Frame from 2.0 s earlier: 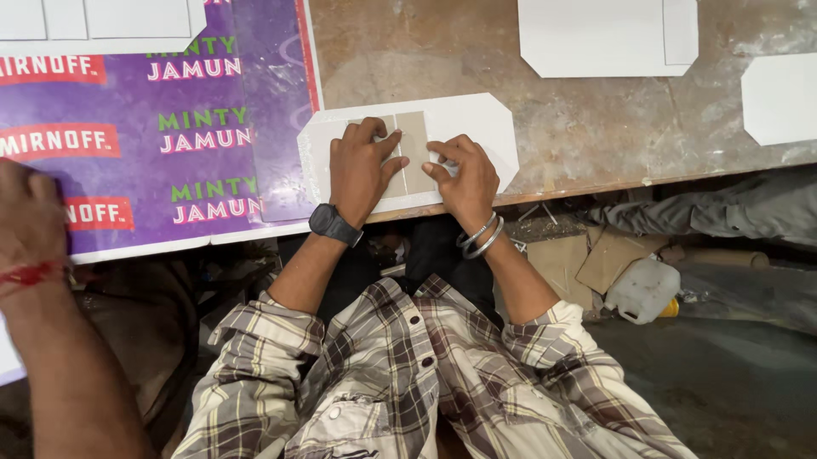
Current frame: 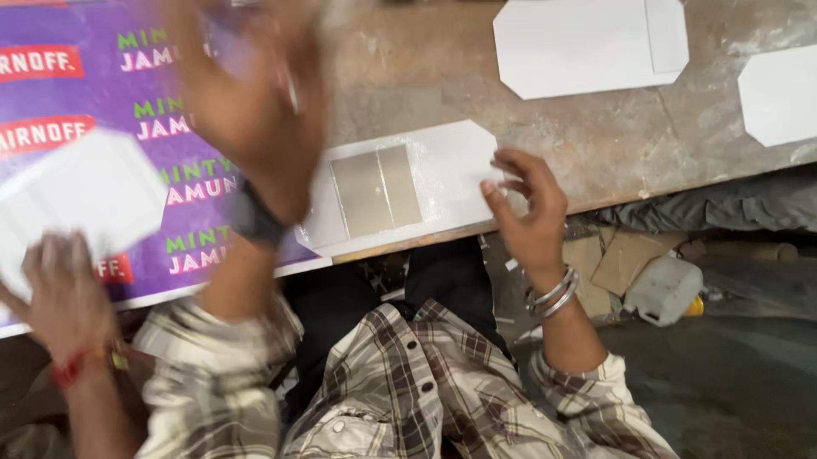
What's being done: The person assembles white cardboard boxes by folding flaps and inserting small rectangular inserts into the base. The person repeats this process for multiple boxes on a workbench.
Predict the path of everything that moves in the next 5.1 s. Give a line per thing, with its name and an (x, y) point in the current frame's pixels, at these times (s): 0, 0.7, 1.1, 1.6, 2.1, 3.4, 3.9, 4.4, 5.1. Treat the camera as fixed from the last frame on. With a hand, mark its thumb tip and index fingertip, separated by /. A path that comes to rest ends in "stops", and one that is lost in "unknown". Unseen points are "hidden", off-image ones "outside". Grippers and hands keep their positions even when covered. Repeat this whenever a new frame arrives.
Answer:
white cut-corner sheet: (398, 189) (391, 189) (386, 193) (389, 197) (389, 197) (389, 184) (387, 187) (398, 205) (121, 94)
large white cardboard insert: hidden (450, 175) (450, 174) (450, 182) (449, 185) (447, 173) (445, 174) (454, 193) (136, 88)
left hand: (361, 59)/(349, 43) (415, 190)/(410, 164) (415, 192)/(410, 165) (415, 194)/(410, 169) (412, 194)/(407, 169) (420, 211)/(405, 163) (418, 204)/(405, 162) (371, 181)/(357, 89) (155, 62)/outside
right hand: (483, 184)/(504, 144) (472, 186)/(489, 134) (473, 187)/(488, 136) (468, 194)/(495, 148) (475, 193)/(487, 162) (475, 191)/(483, 160) (475, 186)/(484, 155) (487, 183)/(528, 153) (465, 103)/(501, 70)

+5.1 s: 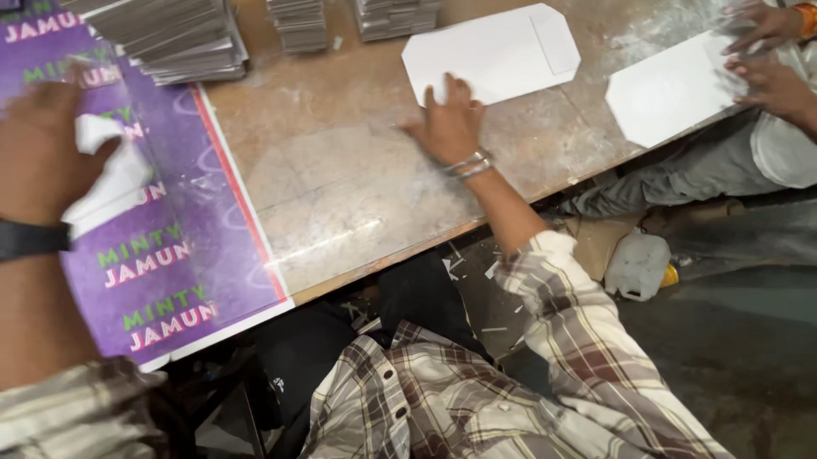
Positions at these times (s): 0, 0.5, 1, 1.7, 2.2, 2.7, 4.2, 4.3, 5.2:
white cut-corner sheet: (96, 172) outside stops
white cut-corner sheet: (492, 57) (365, 237) (351, 215) (366, 196) (370, 195) (369, 195) (354, 203) (356, 199) (368, 205)
large white cardboard insert: (108, 166) (37, 182) stops
left hand: (123, 143)/(83, 80) (330, 187)/(327, 159) (290, 229)/(268, 216) (315, 236)/(304, 230) (316, 239)/(306, 232) (322, 239)/(298, 224) (310, 217)/(283, 185) (306, 217)/(279, 184) (328, 230)/(320, 208)
right hand: (405, 125)/(429, 91) (427, 280)/(422, 276) (449, 164)/(434, 135) (336, 234)/(332, 214) (338, 237)/(337, 218) (335, 233)/(331, 207) unknown

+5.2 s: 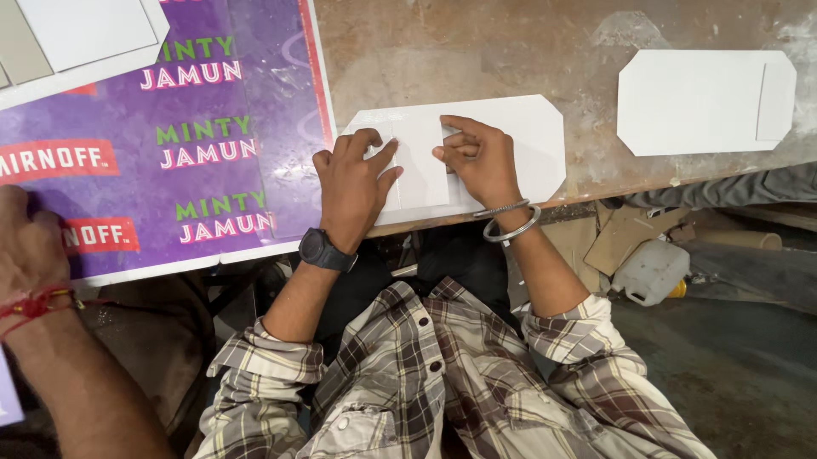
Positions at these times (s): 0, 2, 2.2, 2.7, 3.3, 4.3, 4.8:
white cut-corner sheet: (453, 158) (417, 157) (417, 159) (423, 169) (423, 169) (422, 174) (429, 177)
medium white cardboard insert: (420, 162) (384, 168) stops
narrow white cardboard strip: hidden hidden (473, 139) (434, 166) (429, 170) (428, 170) (427, 163)
left hand: (398, 173)/(395, 146) (350, 162)/(350, 122) (382, 165)/(368, 116) (403, 157)/(398, 127) (417, 180)/(415, 151) (412, 170)/(410, 146) unknown
right hand: (436, 153)/(444, 122) (602, 8)/outside (516, 139)/(498, 75) (441, 186)/(454, 141) (435, 186)/(444, 150) (429, 195)/(441, 158) (431, 191)/(445, 150)

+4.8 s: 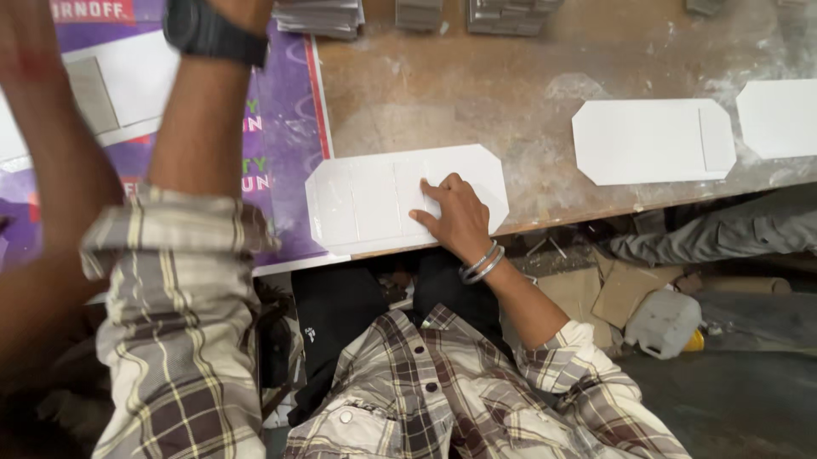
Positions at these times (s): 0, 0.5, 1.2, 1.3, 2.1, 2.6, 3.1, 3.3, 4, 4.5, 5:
white cut-corner sheet: (407, 200) (411, 189) (400, 188) (399, 188) (400, 192) (403, 191) (408, 186) (405, 183) (407, 182) (407, 174) (218, 113)
white cut-corner sheet: (654, 142) (654, 142) (654, 142) (654, 142) (654, 142) (654, 142) (654, 142) (654, 142) (654, 142) (654, 142) (631, 129)
medium white cardboard insert: (375, 201) (375, 201) (375, 201) (375, 201) (375, 201) (375, 201) (375, 201) (375, 201) (379, 186) (370, 181) (178, 124)
narrow white cardboard strip: (410, 198) (410, 198) (410, 198) (410, 198) (410, 198) (410, 198) (410, 198) (410, 198) (410, 186) (406, 177) (207, 112)
large grey cardboard insert: hidden hidden (460, 182) (456, 181) (454, 186) (453, 187) (457, 183) (456, 181) (457, 178) (459, 170) (263, 95)
right hand: (412, 215)/(422, 179) (468, 180)/(496, 151) (480, 202)/(499, 171) (478, 202)/(496, 171) (481, 202)/(493, 177) (481, 201)/(493, 178) (485, 196)/(493, 175) (485, 194)/(492, 173) (486, 192)/(493, 174) (486, 183)/(522, 162) (531, 145)/(570, 126)

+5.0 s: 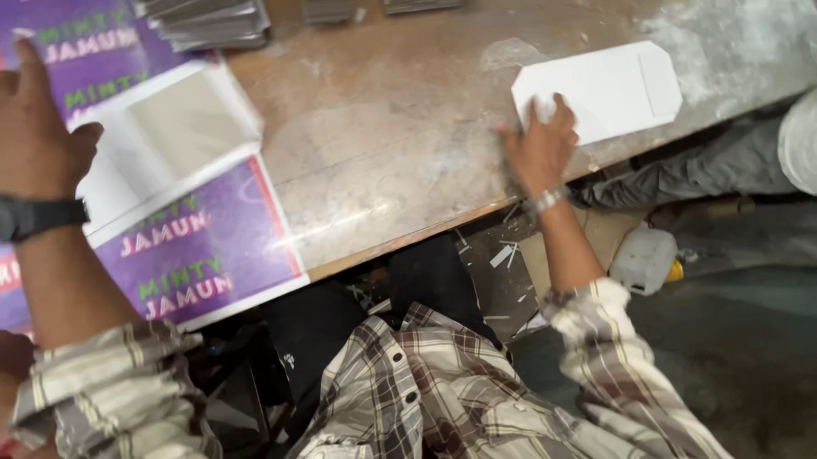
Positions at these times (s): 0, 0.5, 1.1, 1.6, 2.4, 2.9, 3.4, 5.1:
white cut-corner sheet: (138, 156) (56, 146) stops
white cut-corner sheet: (597, 94) (406, 178) (393, 183) (372, 186) (371, 184) (375, 189) (377, 187) (369, 182)
medium white cardboard insert: (96, 176) (40, 176) stops
narrow white cardboard strip: (128, 156) (75, 152) stops
large grey cardboard insert: (189, 124) (123, 121) stops
left hand: (111, 138)/(56, 69) (348, 145)/(347, 103) (370, 231)/(360, 225) (313, 220)/(295, 205) (319, 221)/(303, 208) (324, 223)/(306, 211) (325, 222)/(303, 212) (300, 218)/(307, 180)
right hand: (493, 128)/(531, 101) (417, 281)/(408, 266) (523, 168)/(502, 146) (338, 223)/(341, 186) (334, 226)/(332, 189) (341, 229)/(338, 193) (340, 225)/(337, 192) (406, 69)/(405, 64)

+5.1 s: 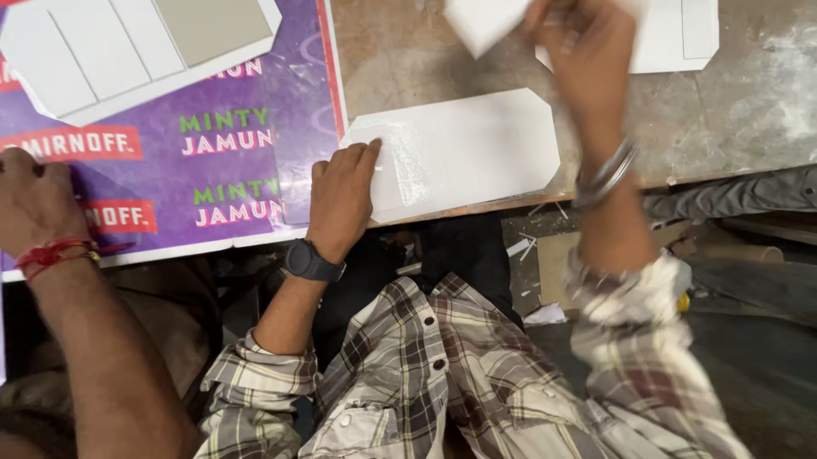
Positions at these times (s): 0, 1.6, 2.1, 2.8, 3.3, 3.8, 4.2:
white cut-corner sheet: (451, 157) (447, 159) (437, 163) (430, 154) stops
medium white cardboard insert: (488, 18) (412, 159) (401, 152) stops
narrow white cardboard strip: hidden hidden (582, 17) (428, 173) (435, 161) stops
left hand: (359, 178)/(377, 139) (395, 177)/(392, 148) (382, 176)/(380, 149) (413, 170)/(363, 114) (419, 160)/(415, 131) (424, 169)/(420, 141) (422, 171)/(418, 142)
right hand: (521, 44)/(522, 38) (431, 178)/(435, 142) (559, 4)/outside (444, 216)/(444, 203) (444, 177)/(452, 147) stops

